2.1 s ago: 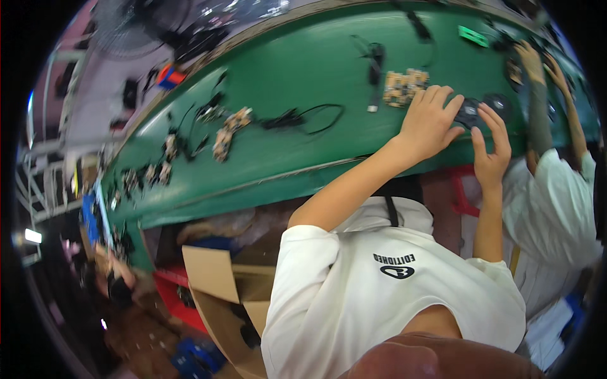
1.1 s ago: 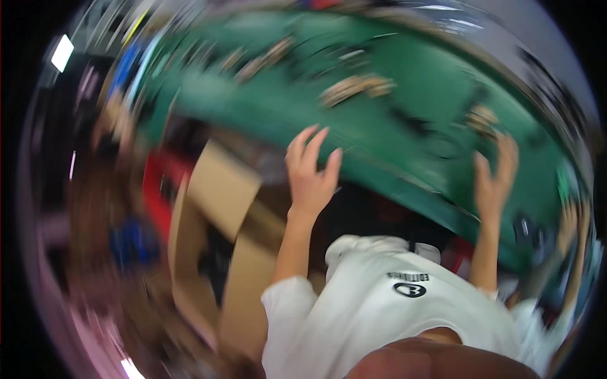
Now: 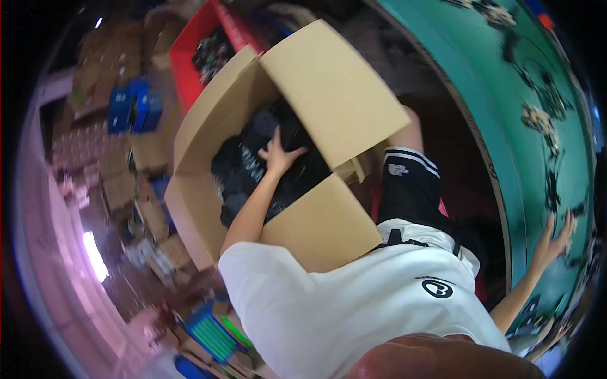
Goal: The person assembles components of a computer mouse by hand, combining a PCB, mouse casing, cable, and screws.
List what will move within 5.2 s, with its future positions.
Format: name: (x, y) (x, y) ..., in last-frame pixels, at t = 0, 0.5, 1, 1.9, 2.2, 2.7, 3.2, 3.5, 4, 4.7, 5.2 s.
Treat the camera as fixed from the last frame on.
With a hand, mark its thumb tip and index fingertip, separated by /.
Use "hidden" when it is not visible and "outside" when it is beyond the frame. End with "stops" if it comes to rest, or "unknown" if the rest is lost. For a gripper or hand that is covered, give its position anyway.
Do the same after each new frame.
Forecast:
stack of black mouse base plates: (261, 152) (247, 147) (240, 144) (574, 88) (574, 84) (578, 100) stops
black mouse base plate: hidden hidden hidden hidden hidden hidden (585, 128) (531, 206) (528, 250) (534, 264) (531, 253)
left hand: (304, 151)/(276, 127) (287, 138)/(274, 123) (280, 133)/(265, 106) (570, 93)/(569, 75) (571, 79)/(570, 79) unknown
right hand: (552, 215)/(567, 208) (534, 230)/(550, 226) (526, 266)/(537, 264) (533, 248)/(543, 244) (532, 250)/(540, 247) (553, 253)/(559, 251) (584, 133)/(587, 130) (591, 165)/(590, 161) (530, 263)/(534, 267) (532, 264)/(532, 265) (528, 257)/(529, 259)

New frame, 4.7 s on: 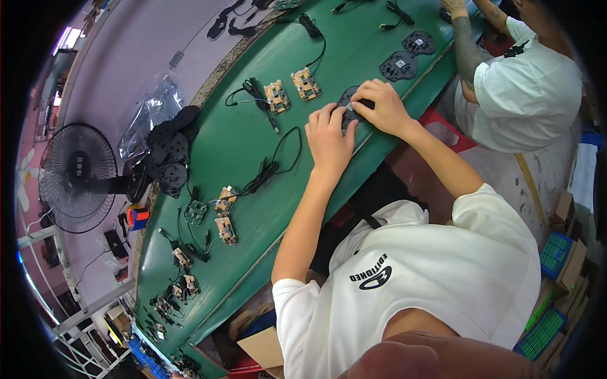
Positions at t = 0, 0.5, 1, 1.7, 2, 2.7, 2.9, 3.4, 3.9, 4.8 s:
black mouse base plate: (353, 106) (339, 132) (347, 132) stops
black mouse base plate: hidden hidden (177, 126) (293, 196) (296, 188) (303, 180) (305, 184) (303, 188) (304, 184) (260, 227)
left hand: (355, 123)/(343, 109) (338, 154)/(327, 137) (179, 120)/(176, 116) (301, 193)/(285, 175) (306, 197)/(284, 176) (312, 187)/(293, 167) (313, 191)/(292, 170) (308, 188)/(293, 172) (302, 191)/(288, 176) (195, 130)/(174, 119)
right hand: (355, 105)/(357, 102) (347, 126)/(350, 124) (220, 91)/(217, 85) (213, 68)/(213, 65) (216, 68)/(214, 66) (228, 92)/(228, 87) (308, 173)/(308, 164) (305, 180)/(306, 173) (307, 175)/(309, 165) (246, 105)/(235, 74)

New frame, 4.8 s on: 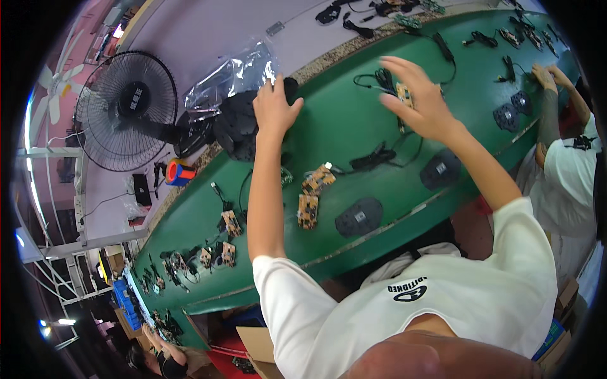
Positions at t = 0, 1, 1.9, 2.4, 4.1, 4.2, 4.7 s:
black mouse base plate: (285, 91) (304, 244) (312, 244) (320, 237) stops
black mouse base plate: hidden hidden hidden (274, 136) (277, 254) stops
left hand: (298, 95)/(280, 75) (286, 240)/(285, 238) (316, 245)/(304, 226) (289, 136)/(263, 119) (292, 246)/(269, 231) stops
right hand: (387, 96)/(385, 63) (317, 51)/(317, 50) (328, 232)/(323, 226) (294, 113)/(298, 109) (287, 243)/(280, 240) (283, 244)/(281, 241) (287, 241)/(283, 235)

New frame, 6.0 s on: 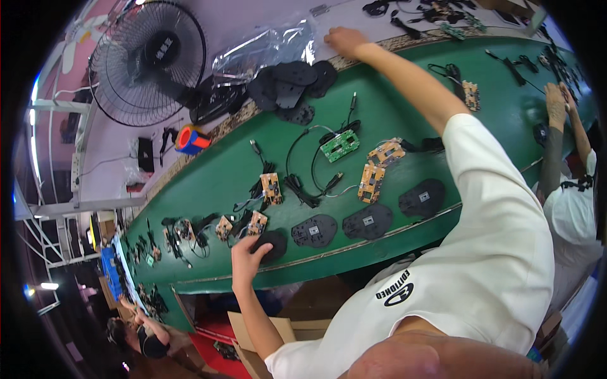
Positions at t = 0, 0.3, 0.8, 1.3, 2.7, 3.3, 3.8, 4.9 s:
black mouse base plate: (269, 245) (273, 240) (286, 237) (301, 233) (301, 235) stops
black mouse base plate: hidden hidden hidden hidden hidden (350, 58) (317, 133) (251, 261)
left hand: (270, 248)/(261, 238) (273, 241)/(268, 231) (285, 230)/(272, 215) (282, 236)/(280, 231) (299, 237)/(297, 232) (307, 208)/(298, 197) (306, 137)/(298, 128) (256, 255)/(257, 249)
right hand: (332, 44)/(326, 41) (331, 44)/(331, 41) (323, 177)/(323, 174) (442, 217)/(442, 216) (430, 112)/(435, 111) (358, 69)/(348, 37) (343, 93)/(336, 69) (357, 243)/(348, 234)

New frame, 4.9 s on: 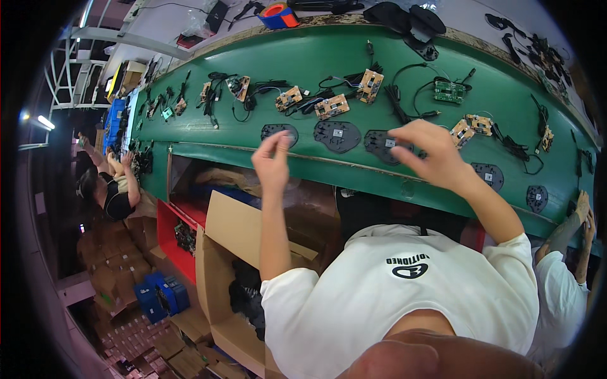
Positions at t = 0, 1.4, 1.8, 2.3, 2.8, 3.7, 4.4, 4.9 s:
black mouse base plate: hidden hidden (365, 67) (366, 78) (373, 108) (241, 138) (251, 129) (251, 129)
left hand: (283, 135)/(286, 132) (324, 78)/(313, 61) (357, 63)/(343, 47) (360, 75)/(344, 57) (380, 111)/(364, 85) (237, 134)/(227, 128) (238, 95)/(231, 84) (424, 44)/(409, 16)
right hand: (396, 154)/(394, 140) (421, 28)/(415, 25) (442, 13)/(441, 11) (449, 14)/(452, 15) (392, 110)/(396, 104) (456, 71)/(454, 59) (443, 3)/outside (447, 16)/(446, 12)

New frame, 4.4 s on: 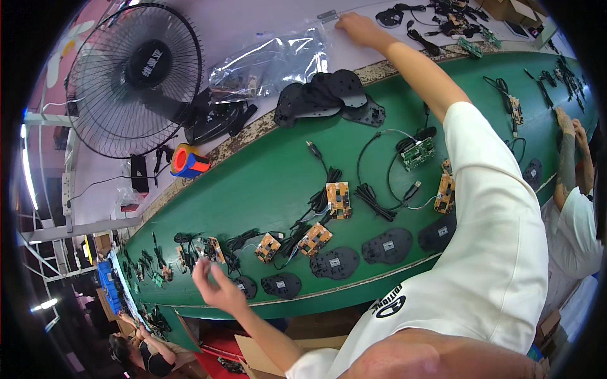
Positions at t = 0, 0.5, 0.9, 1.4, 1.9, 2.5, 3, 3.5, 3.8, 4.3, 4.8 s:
black mouse base plate: hidden (346, 81) (361, 112) (416, 300) (402, 289) (396, 302) (372, 301) (304, 306) (212, 300) (223, 288) (220, 302)
left hand: (213, 266)/(200, 258) (353, 95)/(322, 71) (336, 99)/(321, 72) (409, 289)/(382, 219) (364, 264)/(382, 246) (387, 272)/(378, 256) (355, 266)/(344, 252) (300, 267)/(282, 260) (207, 289)/(193, 292) (217, 283)/(201, 283) (330, 118)/(315, 94)
right hand: (344, 26)/(336, 22) (363, 51)/(358, 45) (411, 131)/(403, 122) (418, 244)/(411, 234) (411, 252)/(410, 250) (397, 269)/(398, 264) (370, 274)/(371, 254) (363, 281)/(352, 256) (382, 243)/(373, 215) (360, 94)/(359, 69) (343, 34)/(334, 27)

